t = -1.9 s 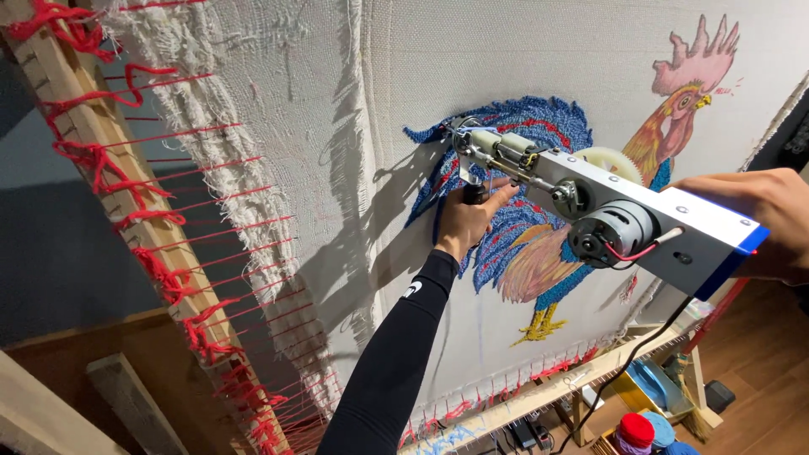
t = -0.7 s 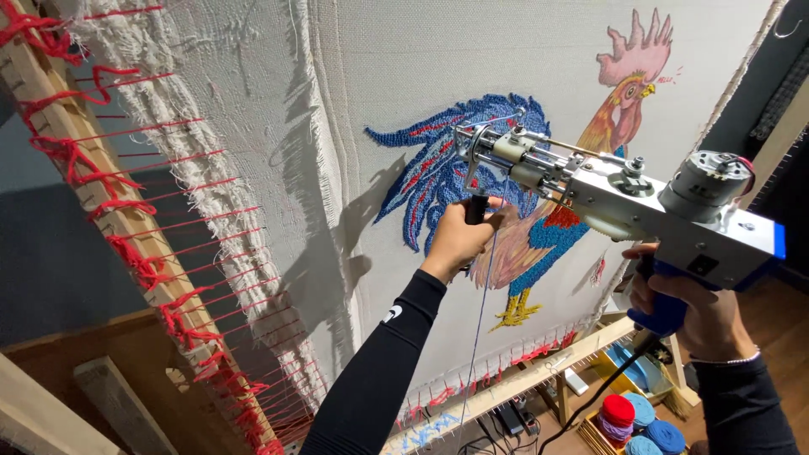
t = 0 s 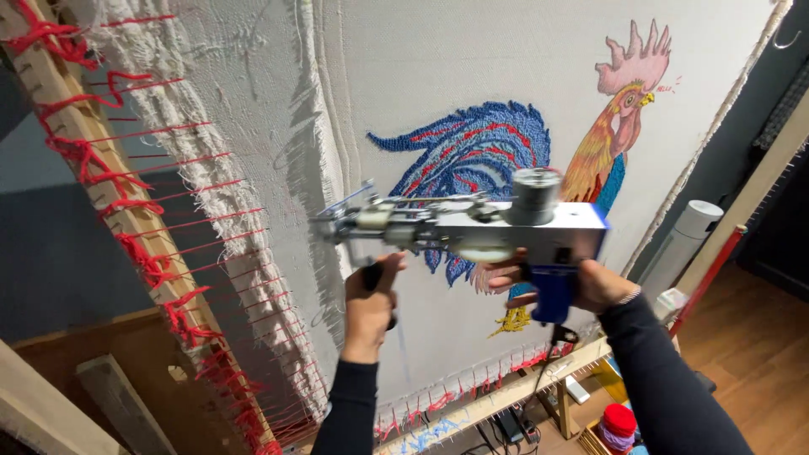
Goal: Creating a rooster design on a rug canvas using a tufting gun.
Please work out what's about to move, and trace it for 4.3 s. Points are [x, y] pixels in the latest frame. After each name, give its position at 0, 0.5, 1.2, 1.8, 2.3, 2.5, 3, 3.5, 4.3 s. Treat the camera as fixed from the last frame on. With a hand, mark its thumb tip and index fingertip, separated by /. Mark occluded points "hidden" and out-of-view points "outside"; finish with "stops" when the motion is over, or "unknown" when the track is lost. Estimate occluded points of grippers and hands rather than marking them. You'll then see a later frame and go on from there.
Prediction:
silver and blue tufting gun: [487, 234] [388, 250] [386, 262] [386, 267] [387, 269] [389, 273] [392, 274] [395, 276] [401, 279]
left hand: [397, 260]/[401, 258] [317, 292]/[326, 297] [313, 298]/[321, 301] [313, 300]/[321, 304] [313, 302]/[319, 306] [313, 304]/[319, 307] [314, 304]/[321, 308] [316, 305]/[322, 306] [321, 308]/[324, 310]
right hand: [591, 261]/[511, 247] [440, 146]/[441, 143] [444, 150]/[449, 154] [431, 143]/[434, 143] [426, 140]/[430, 138] [424, 138]/[431, 135] [443, 146]/[448, 144] [428, 137]/[434, 136] [418, 169]/[420, 170]

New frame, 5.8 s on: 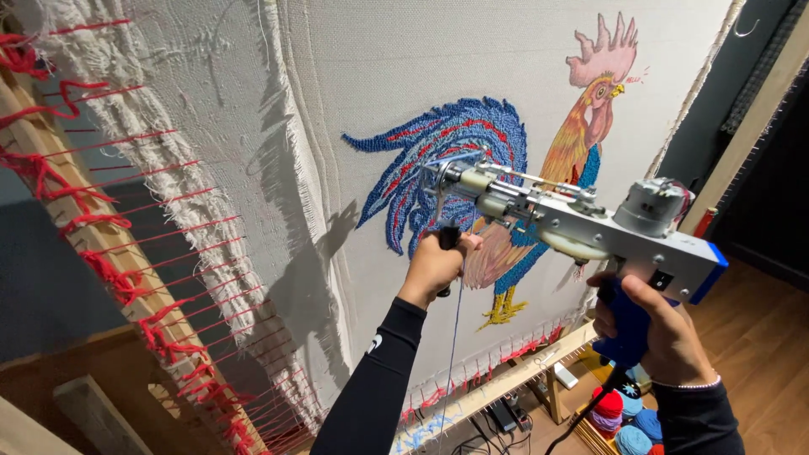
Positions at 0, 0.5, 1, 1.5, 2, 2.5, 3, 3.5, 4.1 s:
silver and blue tufting gun: [588, 227] [584, 192] [583, 182] [550, 185] [519, 185] [501, 189] [502, 191] [576, 190] [580, 186]
left hand: [475, 236]/[477, 245] [471, 220]/[466, 228] [481, 209]/[466, 222] [463, 186]/[464, 187] [455, 181]/[451, 174] [449, 179]/[448, 175] [445, 180]/[446, 176] [477, 195]/[474, 213] [475, 201]/[479, 206]
right hand: [630, 280]/[593, 284] [626, 243]/[589, 253] [624, 229]/[590, 243] [560, 231]/[559, 241] [533, 243]/[545, 236] [519, 241]/[526, 213] [542, 256]/[543, 210] [614, 253]/[607, 234] [635, 236]/[604, 239]

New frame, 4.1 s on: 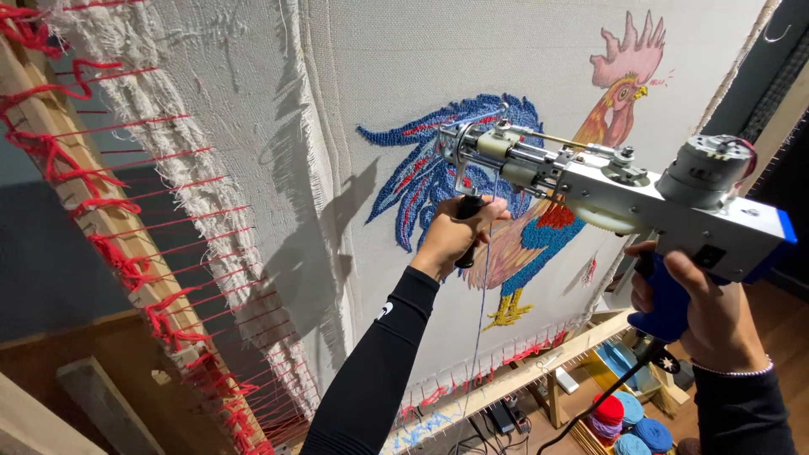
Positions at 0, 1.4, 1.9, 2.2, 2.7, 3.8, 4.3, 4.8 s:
silver and blue tufting gun: [613, 196] [601, 193] [600, 192] [601, 192] [588, 182] [534, 194] stops
left hand: [499, 204]/[502, 210] [491, 219]/[483, 226] [489, 217]/[484, 228] [492, 219]/[485, 229] [495, 202]/[487, 204] [465, 183]/[459, 181] stops
right hand: [670, 252]/[634, 252] [660, 247]/[636, 243] [659, 247]/[638, 243] [660, 244]/[639, 240] [630, 233]/[615, 237] [603, 242]/[596, 195] stops

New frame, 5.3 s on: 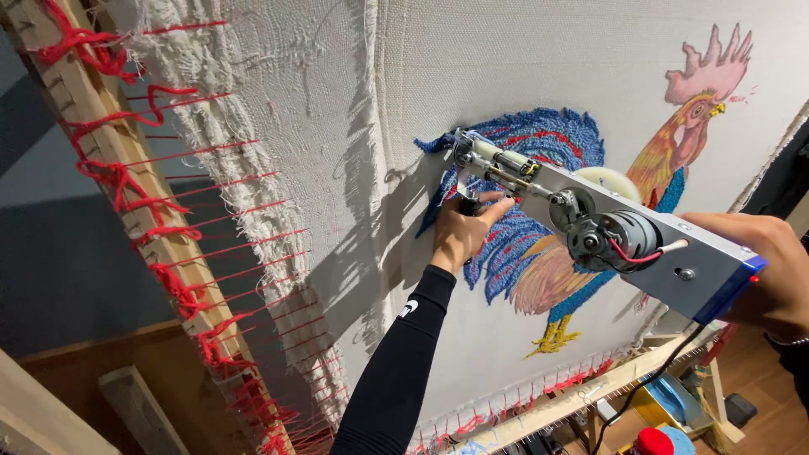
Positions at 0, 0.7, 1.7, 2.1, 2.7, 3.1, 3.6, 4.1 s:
silver and blue tufting gun: [600, 221] [648, 231] [667, 236] [674, 233] [703, 245] [705, 248] [678, 243] [653, 233]
left hand: [509, 204]/[500, 201] [529, 221]/[529, 235] [542, 240]/[541, 246] [544, 232]/[511, 239] [480, 151]/[474, 151] [473, 155]/[467, 160] [531, 247]/[536, 230] [536, 244]/[533, 250]
right hand: [680, 281]/[669, 225] [741, 313]/[744, 278] [728, 296]/[684, 291] [745, 298]/[688, 295] [770, 315]/[699, 307] [773, 319]/[703, 312] [747, 312]/[687, 308] [717, 291]/[666, 292]

